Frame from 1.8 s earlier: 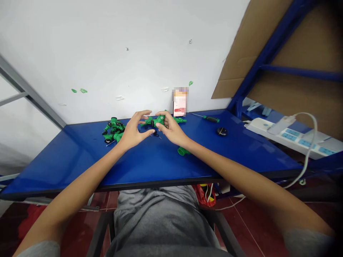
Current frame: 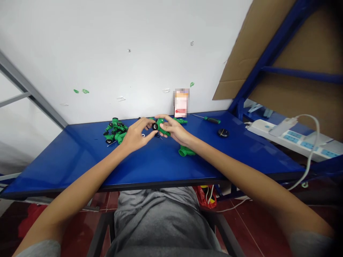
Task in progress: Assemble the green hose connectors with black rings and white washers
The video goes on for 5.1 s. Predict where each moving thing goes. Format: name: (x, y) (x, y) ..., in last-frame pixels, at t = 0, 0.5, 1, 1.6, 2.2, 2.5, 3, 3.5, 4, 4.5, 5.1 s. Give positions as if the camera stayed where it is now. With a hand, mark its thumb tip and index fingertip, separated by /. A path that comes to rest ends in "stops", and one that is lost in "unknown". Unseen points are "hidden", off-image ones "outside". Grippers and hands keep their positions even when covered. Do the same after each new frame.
green Y-shaped hose connector: (162, 126) (162, 130) (159, 131) (158, 135) (156, 135) (153, 135) (152, 136) (151, 136) (147, 133) (154, 129) (156, 121)
black threaded ring with white washer: (155, 126) (157, 130) (157, 131) (159, 135) (159, 134) (156, 134) (155, 135) (155, 134) (152, 130) (152, 129) (148, 125)
left hand: (156, 131)/(156, 125) (162, 135)/(159, 129) (156, 134)/(159, 130) (159, 136)/(163, 130) (159, 135)/(161, 130) (160, 133)/(154, 132) (159, 133)/(151, 136) (159, 133)/(151, 136) (157, 128)/(147, 131) (160, 133)/(151, 126) (153, 126)/(150, 122)
right hand: (157, 125)/(155, 119) (160, 125)/(154, 124) (157, 135)/(147, 120) (158, 134)/(145, 125) (162, 134)/(146, 126) (157, 134)/(146, 130) (154, 134)/(150, 135) (155, 134)/(151, 136) (156, 128)/(152, 135) (157, 130)/(151, 123) (160, 128)/(156, 118)

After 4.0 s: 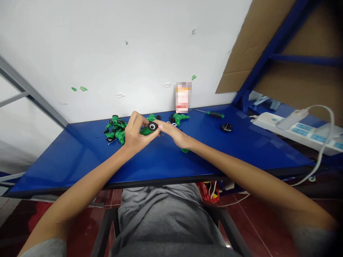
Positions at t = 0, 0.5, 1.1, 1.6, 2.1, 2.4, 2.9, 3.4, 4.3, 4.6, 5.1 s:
green Y-shaped hose connector: (147, 130) (155, 125) (156, 117) (155, 119) (152, 117) (148, 115) (149, 118) (157, 144) stops
black threaded ring with white washer: (152, 127) (152, 126) (148, 121) (146, 120) (143, 117) (144, 124) (146, 134) (148, 143) stops
left hand: (158, 124)/(148, 128) (161, 129)/(151, 123) (154, 122)/(150, 119) (152, 123)/(148, 117) (149, 121)/(144, 116) (144, 121)/(140, 117) (149, 125)/(142, 121) (153, 150)/(149, 142) (150, 136)/(151, 137) (152, 136)/(152, 136) (160, 132)/(160, 128)
right hand: (157, 124)/(153, 132) (158, 127)/(151, 120) (161, 124)/(156, 114) (157, 125)/(156, 121) (159, 122)/(157, 117) (158, 126)/(157, 121) (157, 125)/(157, 120) (164, 127)/(161, 128) (161, 129)/(158, 128) (159, 128)/(157, 126) (157, 128)/(159, 127)

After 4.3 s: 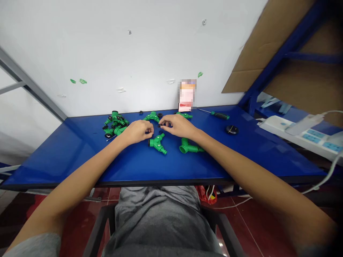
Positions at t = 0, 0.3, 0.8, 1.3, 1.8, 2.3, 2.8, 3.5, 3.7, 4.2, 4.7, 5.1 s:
green Y-shaped hose connector: (158, 143) (158, 143) (158, 143) (155, 144) (157, 129) (168, 156) (170, 154) (164, 134) (163, 124) (161, 125) stops
black threaded ring with white washer: (149, 143) (149, 143) (149, 143) (148, 142) (147, 130) (174, 162) (173, 157) (160, 142) (158, 129) hidden hidden hidden
small black valve knob: (160, 126) (159, 125) (157, 126) (158, 122) (156, 119) hidden hidden hidden (157, 120) stops
left hand: (150, 134)/(151, 135) (152, 134)/(153, 134) (160, 130)/(160, 126) (161, 125)/(160, 122) (159, 122)/(155, 117) (158, 122)/(152, 120) (169, 152)/(173, 154) (158, 123)/(155, 120) (158, 122)/(155, 119) (158, 121)/(152, 117) (156, 119)/(151, 120) (155, 119)/(154, 118)
right hand: (162, 127)/(159, 126) (160, 126)/(157, 124) (158, 126)/(160, 125) (160, 142)/(159, 137) (162, 127)/(160, 122) (163, 122)/(160, 119) (167, 134)/(161, 135) (166, 140)/(166, 137) (163, 134)/(161, 126) (159, 120)/(156, 119) (160, 120)/(161, 119) (161, 119)/(163, 120)

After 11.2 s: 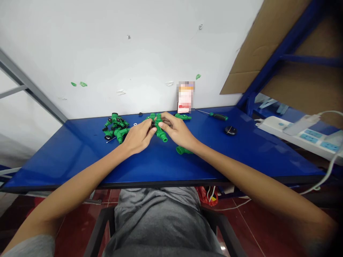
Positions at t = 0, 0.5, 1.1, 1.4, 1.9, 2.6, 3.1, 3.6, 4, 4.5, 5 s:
black threaded ring with white washer: hidden hidden (163, 140) (161, 139) (159, 136) (156, 133) (155, 134) (157, 131) (156, 132) (156, 133) hidden
small black valve knob: (153, 124) (154, 125) (157, 127) (155, 126) (155, 125) (160, 124) (160, 124) (160, 121) (158, 123) (157, 125) (157, 126)
left hand: (157, 128)/(150, 132) (154, 130)/(149, 135) (153, 131)/(151, 133) (154, 127)/(151, 135) (155, 123)/(153, 135) (151, 135)/(152, 136) (148, 130)/(151, 131) (152, 125)/(153, 125) (156, 125)/(154, 124) (156, 127)/(154, 129) (157, 128)/(154, 130)

